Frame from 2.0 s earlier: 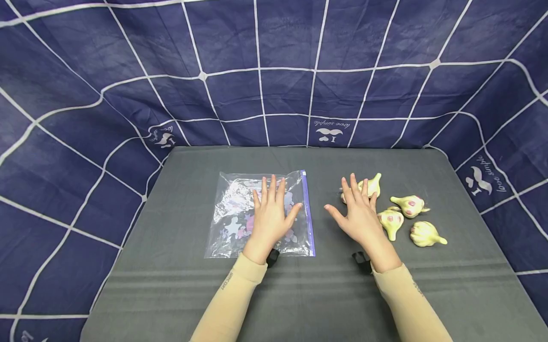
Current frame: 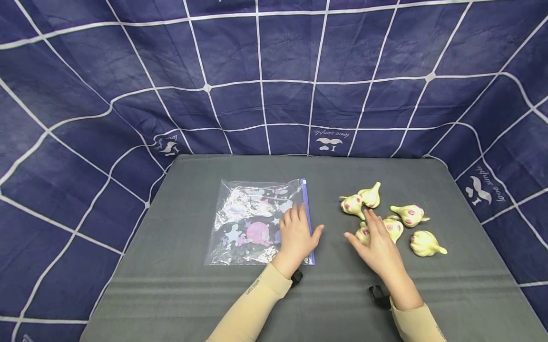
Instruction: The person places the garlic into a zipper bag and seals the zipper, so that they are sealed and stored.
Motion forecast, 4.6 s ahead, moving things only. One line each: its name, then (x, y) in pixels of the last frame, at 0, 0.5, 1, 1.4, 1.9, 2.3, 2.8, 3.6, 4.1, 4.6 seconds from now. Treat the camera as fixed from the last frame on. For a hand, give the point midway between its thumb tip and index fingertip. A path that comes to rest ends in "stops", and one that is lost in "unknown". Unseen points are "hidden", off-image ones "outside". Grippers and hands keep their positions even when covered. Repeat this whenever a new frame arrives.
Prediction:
garlic bulb: (365, 233) (365, 233) (365, 233) (365, 233) (360, 240) (360, 240) (358, 239) (348, 224) (337, 213) (330, 204)
left hand: (310, 217) (309, 222) (306, 227) (304, 231) (300, 234) (299, 234) (291, 226) (282, 218) (289, 222) (289, 224)
right hand: (356, 224) (354, 228) (354, 231) (357, 236) (360, 240) (359, 240) (357, 240) (344, 224) (332, 214) (324, 204)

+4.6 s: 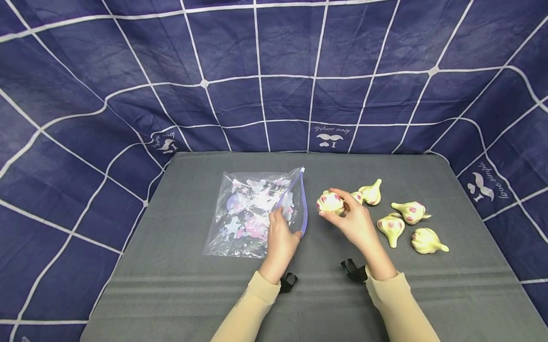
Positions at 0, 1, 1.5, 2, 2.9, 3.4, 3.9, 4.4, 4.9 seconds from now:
garlic bulb: (330, 203) (308, 199) (307, 200) (304, 200) (299, 202) (296, 201) (286, 198) (290, 200) (291, 201)
right hand: (325, 202) (302, 200) (300, 201) (298, 199) (293, 204) (290, 205) (286, 209) (288, 201) (312, 194)

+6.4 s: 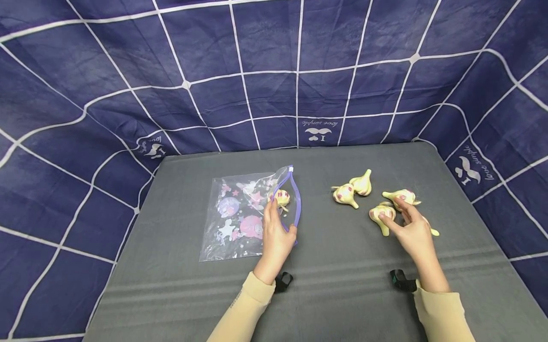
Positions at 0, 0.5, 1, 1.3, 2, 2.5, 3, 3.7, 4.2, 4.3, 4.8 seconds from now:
garlic bulb: (383, 215) (383, 215) (381, 215) (379, 215) (376, 217) (373, 206) (360, 192) (331, 185) (300, 195) (298, 196) (292, 202)
right hand: (390, 208) (388, 212) (381, 215) (377, 215) (376, 216) (374, 204) (360, 190) (327, 184) (294, 194) (292, 195) (287, 203)

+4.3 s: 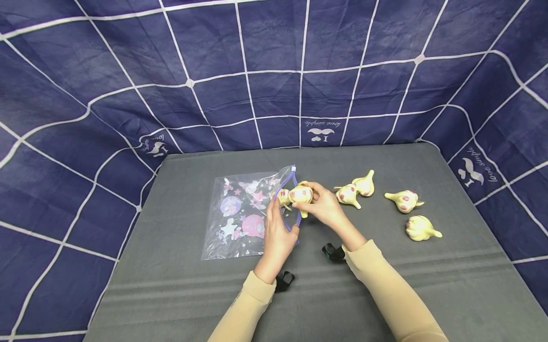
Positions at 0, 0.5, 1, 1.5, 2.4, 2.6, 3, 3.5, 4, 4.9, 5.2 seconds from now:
garlic bulb: (301, 196) (295, 201) (293, 202) (291, 202) (290, 198) stops
right hand: (295, 195) (290, 203) (285, 203) (282, 202) (280, 197) (282, 196) (294, 193) (336, 180) (353, 181) (338, 195) (337, 192)

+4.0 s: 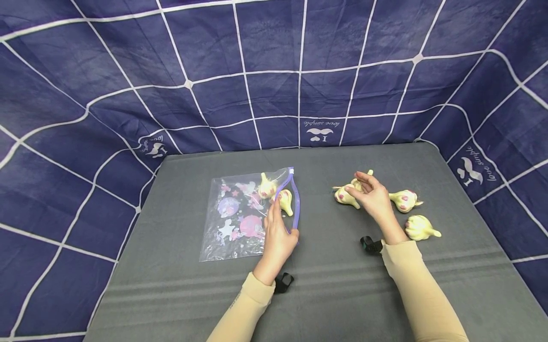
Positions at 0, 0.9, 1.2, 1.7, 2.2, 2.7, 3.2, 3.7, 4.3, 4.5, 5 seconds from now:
garlic bulb: (346, 195) (341, 196) (339, 194) (320, 188) (301, 190) (293, 206) (290, 210) (287, 202) (283, 198) (279, 197) (277, 197)
right hand: (352, 181) (337, 195) (336, 192) (316, 186) (296, 190) (289, 206) (285, 212) (279, 205) (276, 201) stops

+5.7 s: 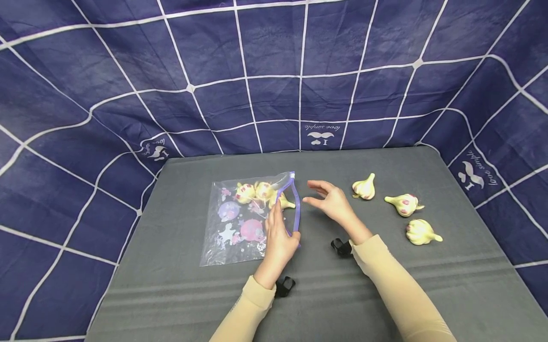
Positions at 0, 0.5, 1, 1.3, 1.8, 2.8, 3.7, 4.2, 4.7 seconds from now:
garlic bulb: (364, 188) (364, 188) (364, 188) (364, 187) (364, 186) (359, 182) (321, 177) (300, 193) (293, 201)
right hand: (304, 192) (350, 180) (376, 182) (369, 185) (364, 185) (358, 183) (317, 177) (295, 195) (289, 203)

